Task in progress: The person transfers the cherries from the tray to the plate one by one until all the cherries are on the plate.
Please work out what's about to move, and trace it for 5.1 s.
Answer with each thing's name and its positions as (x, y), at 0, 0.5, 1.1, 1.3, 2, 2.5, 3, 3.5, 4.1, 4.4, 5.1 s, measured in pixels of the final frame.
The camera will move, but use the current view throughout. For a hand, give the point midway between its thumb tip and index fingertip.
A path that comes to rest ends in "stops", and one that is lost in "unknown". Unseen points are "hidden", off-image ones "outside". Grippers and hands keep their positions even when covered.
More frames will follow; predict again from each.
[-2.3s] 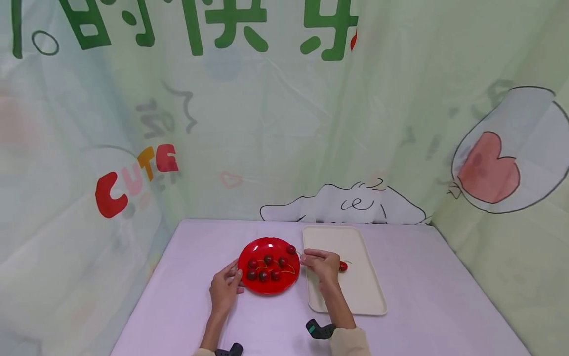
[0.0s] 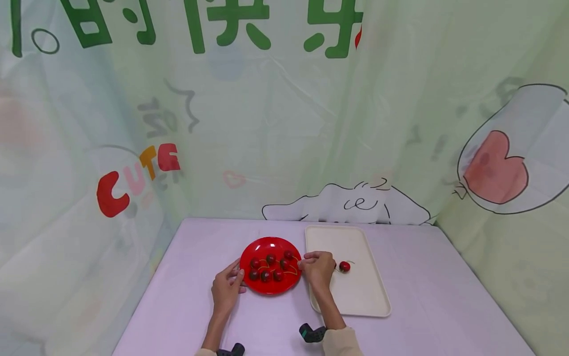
right hand: (316, 257) (316, 257) (318, 256) (323, 256) (348, 253) (366, 253) (375, 256) (372, 259) (369, 263) (369, 264) (375, 265)

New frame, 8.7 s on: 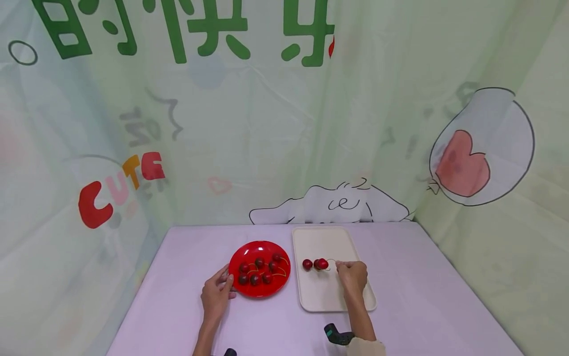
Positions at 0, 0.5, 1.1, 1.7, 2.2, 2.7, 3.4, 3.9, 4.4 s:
bright red cherry with stem: (323, 263) (320, 264) (317, 262) (314, 263) (309, 263) (307, 263) (302, 261) (297, 261) (294, 262)
right hand: (352, 264) (351, 263) (345, 261) (342, 259) (338, 258) (336, 259) (330, 257) (326, 257) (321, 256)

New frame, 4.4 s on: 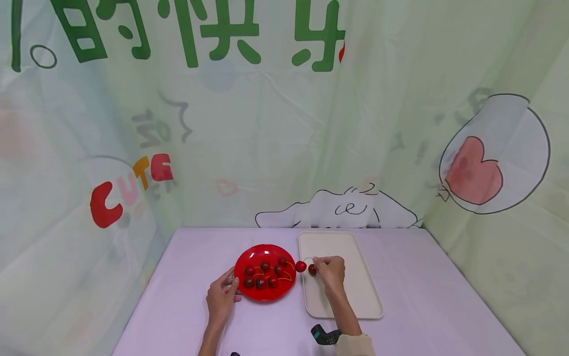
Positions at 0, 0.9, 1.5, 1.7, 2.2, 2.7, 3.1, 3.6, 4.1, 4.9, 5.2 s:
bright red cherry with stem: (300, 266) (293, 267) (290, 267) (288, 266) (287, 266) (285, 266) (281, 263) (277, 260) stops
right hand: (328, 260) (319, 261) (316, 259) (316, 259) (314, 256) (309, 255) (306, 254) (302, 252) (299, 252) stops

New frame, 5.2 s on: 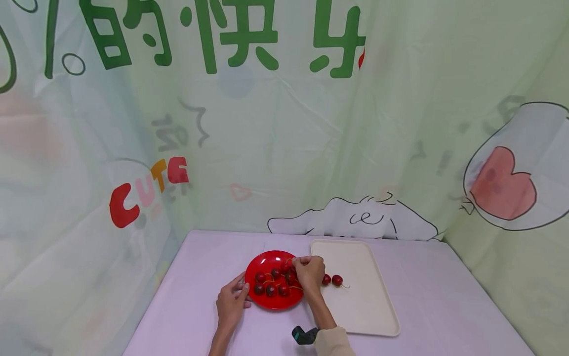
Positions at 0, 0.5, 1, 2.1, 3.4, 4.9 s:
right hand: (308, 259) (312, 262) (314, 262) (362, 267) (366, 289) (370, 291)

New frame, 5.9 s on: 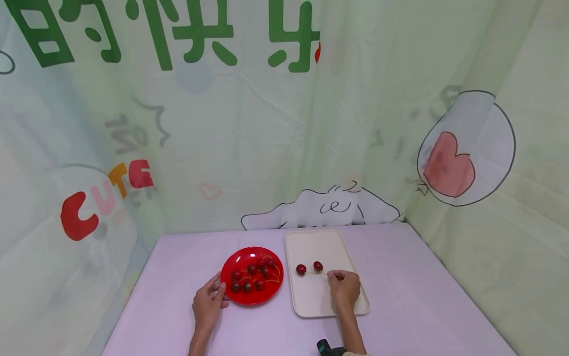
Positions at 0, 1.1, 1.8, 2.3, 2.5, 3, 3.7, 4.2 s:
dark red cherry with stem: (317, 266) (316, 261) (310, 260) stops
right hand: (344, 272) (343, 269) (338, 266) stops

